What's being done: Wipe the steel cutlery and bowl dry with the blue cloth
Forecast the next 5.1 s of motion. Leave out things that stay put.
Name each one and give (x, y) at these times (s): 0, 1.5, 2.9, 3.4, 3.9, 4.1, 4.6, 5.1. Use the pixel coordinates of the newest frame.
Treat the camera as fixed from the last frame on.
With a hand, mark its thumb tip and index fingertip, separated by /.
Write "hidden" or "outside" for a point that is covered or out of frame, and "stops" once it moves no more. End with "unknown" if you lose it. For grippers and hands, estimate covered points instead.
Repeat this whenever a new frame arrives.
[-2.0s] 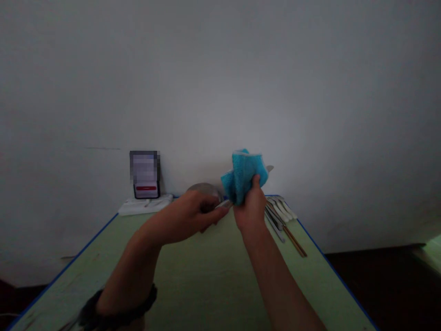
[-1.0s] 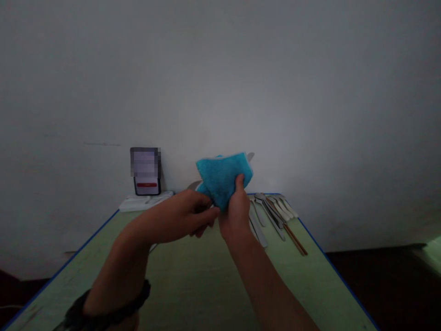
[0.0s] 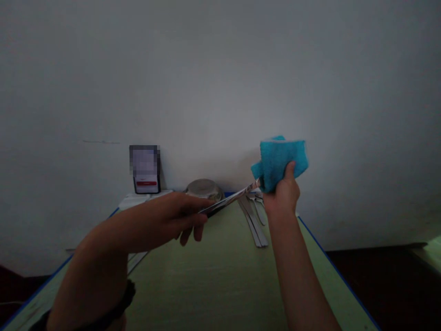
blue cloth: (279, 162) (228, 174) (237, 214) (241, 213) (245, 212) (239, 216) (238, 218) (234, 220)
steel table knife: (244, 191) (258, 153) (200, 176) (198, 176) (198, 177) (203, 179) (208, 179) (212, 184)
left hand: (209, 219)/(214, 225) (215, 203)/(207, 216) (183, 157)/(181, 157) (176, 159)/(176, 163) (168, 158)/(168, 164) (187, 162)/(184, 166) (194, 167)/(195, 171) (207, 181)/(206, 184)
right hand: (295, 162)/(282, 161) (245, 170)/(234, 172) (234, 198)/(232, 202) (238, 198)/(235, 201) (241, 198)/(240, 199) (234, 200)/(234, 202) (235, 200)/(232, 202) (230, 200)/(226, 202)

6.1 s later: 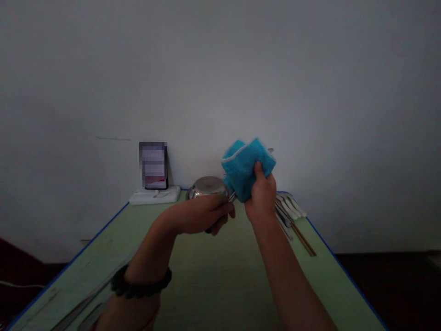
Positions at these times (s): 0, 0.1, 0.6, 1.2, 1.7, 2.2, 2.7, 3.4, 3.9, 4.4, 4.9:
blue cloth: (257, 172) (258, 167) (237, 171) (265, 169) (263, 164) (298, 163) (237, 165) (272, 166) (274, 169) (289, 169) (204, 242)
steel table knife: (232, 197) (236, 192) (222, 191) (241, 190) (241, 189) (256, 195) (271, 162) (249, 190) (250, 197) (229, 190) (209, 184)
left hand: (236, 207)/(233, 221) (232, 206)/(229, 220) (227, 199)/(220, 212) (227, 206)/(219, 223) (223, 202)/(217, 215) (227, 216)/(223, 229) (230, 192)/(231, 203) (230, 208)/(216, 220) (228, 222)/(219, 236) unknown

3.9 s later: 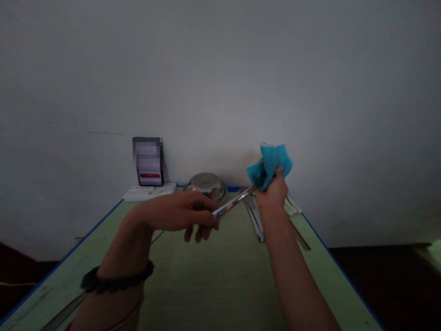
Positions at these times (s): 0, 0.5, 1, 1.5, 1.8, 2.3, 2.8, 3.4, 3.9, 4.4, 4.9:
blue cloth: (270, 165) (286, 166) (198, 240) stops
steel table knife: (245, 193) (211, 185) (177, 178) (243, 197) (263, 209) (259, 208) (261, 214) (266, 212) (269, 211) stops
right hand: (279, 167)/(272, 164) (288, 167)/(282, 165) (220, 213)/(218, 208) (255, 186)/(251, 192) (255, 195)/(256, 204) (253, 198)/(255, 206) (254, 203)/(255, 204) (264, 220)/(264, 216) (267, 219)/(265, 219) (265, 220)/(263, 217) (264, 219)/(262, 215)

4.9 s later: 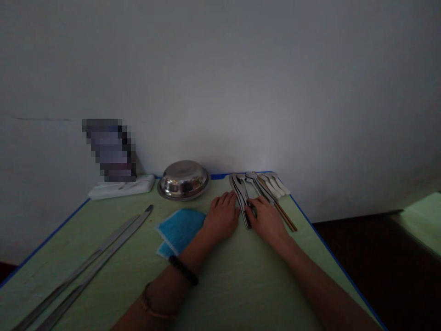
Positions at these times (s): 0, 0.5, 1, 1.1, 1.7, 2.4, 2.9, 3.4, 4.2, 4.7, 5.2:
blue cloth: (180, 232) (180, 232) (180, 232) (180, 232) (179, 238) (203, 234) (224, 229) (230, 193) (209, 215) (218, 210) (235, 218)
steel table knife: (245, 198) (213, 222) stops
steel table knife: (105, 257) (105, 257) (101, 265) (94, 264) (95, 241) (154, 236) (171, 246) (178, 236) (180, 266) (187, 251) (186, 240)
left hand: (240, 208)/(238, 195) (216, 202)/(223, 196) (106, 257)/(106, 244) (97, 256)/(100, 246) (96, 236)/(92, 243) (152, 239)/(148, 248) (169, 253)/(171, 248) (164, 258)/(178, 241) (190, 266)/(186, 264) (186, 256)/(184, 251) (184, 248)/(185, 241)
right hand: (247, 207)/(247, 202) (234, 208)/(229, 202) (164, 262)/(165, 237) (165, 260)/(165, 237) (173, 260)/(174, 232) (202, 256)/(195, 240) (218, 216)/(217, 222) (237, 195)/(233, 191) (197, 225)/(201, 217) (234, 201)/(211, 200) (239, 199)/(242, 190)

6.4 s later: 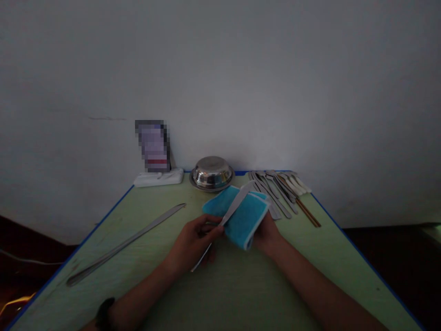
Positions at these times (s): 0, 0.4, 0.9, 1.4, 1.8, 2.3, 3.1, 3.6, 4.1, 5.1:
blue cloth: (238, 216) (231, 212) (258, 199) (232, 208) (243, 202) (233, 208) (234, 202) (256, 193) (235, 206) (271, 185)
steel table knife: (223, 222) (226, 237) (241, 229) (227, 228) (223, 223) (225, 234) (223, 226) (240, 222) (225, 230) (253, 215)
left hand: (225, 227)/(223, 224) (232, 240)/(231, 237) (233, 244)/(232, 257) (229, 236)/(230, 242) (224, 229)/(225, 237) (230, 240)/(232, 247) (227, 234)/(226, 241) (230, 241)/(229, 249) (228, 237)/(229, 243) (230, 249)/(234, 246)
right hand: (249, 198)/(237, 202) (237, 207)/(231, 211) (272, 190)/(260, 190) (241, 209)/(234, 211) (238, 206)/(241, 200) (238, 208)/(232, 208) (240, 206)/(236, 201) (269, 188)/(260, 191) (247, 204)/(240, 212) (280, 183)/(276, 183)

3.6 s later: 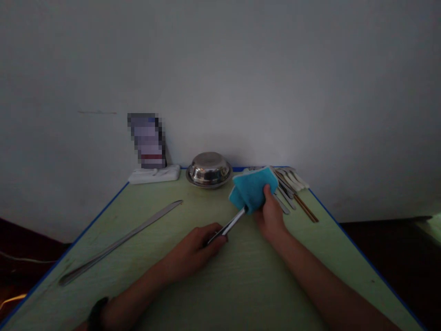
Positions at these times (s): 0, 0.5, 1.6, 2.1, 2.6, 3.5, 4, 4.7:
blue cloth: (254, 189) (232, 202) (269, 181) (230, 206) (229, 206) (235, 208) (231, 210) (250, 194)
steel table knife: (237, 218) (222, 226) (250, 211) (218, 226) (240, 204) (235, 207) (218, 225) (232, 214)
left hand: (227, 238)/(226, 246) (225, 234)/(226, 239) (227, 246)/(231, 242) (221, 231)/(215, 244) (220, 226)/(211, 228) (220, 227)/(214, 228) (221, 228)/(211, 244) (215, 236)/(206, 249)
right hand: (267, 184)/(258, 187) (244, 201)/(238, 209) (279, 179)/(274, 179) (241, 201)/(234, 205) (230, 212)/(227, 210) (236, 210)/(229, 213) (233, 210)/(228, 215) (245, 195)/(244, 190)

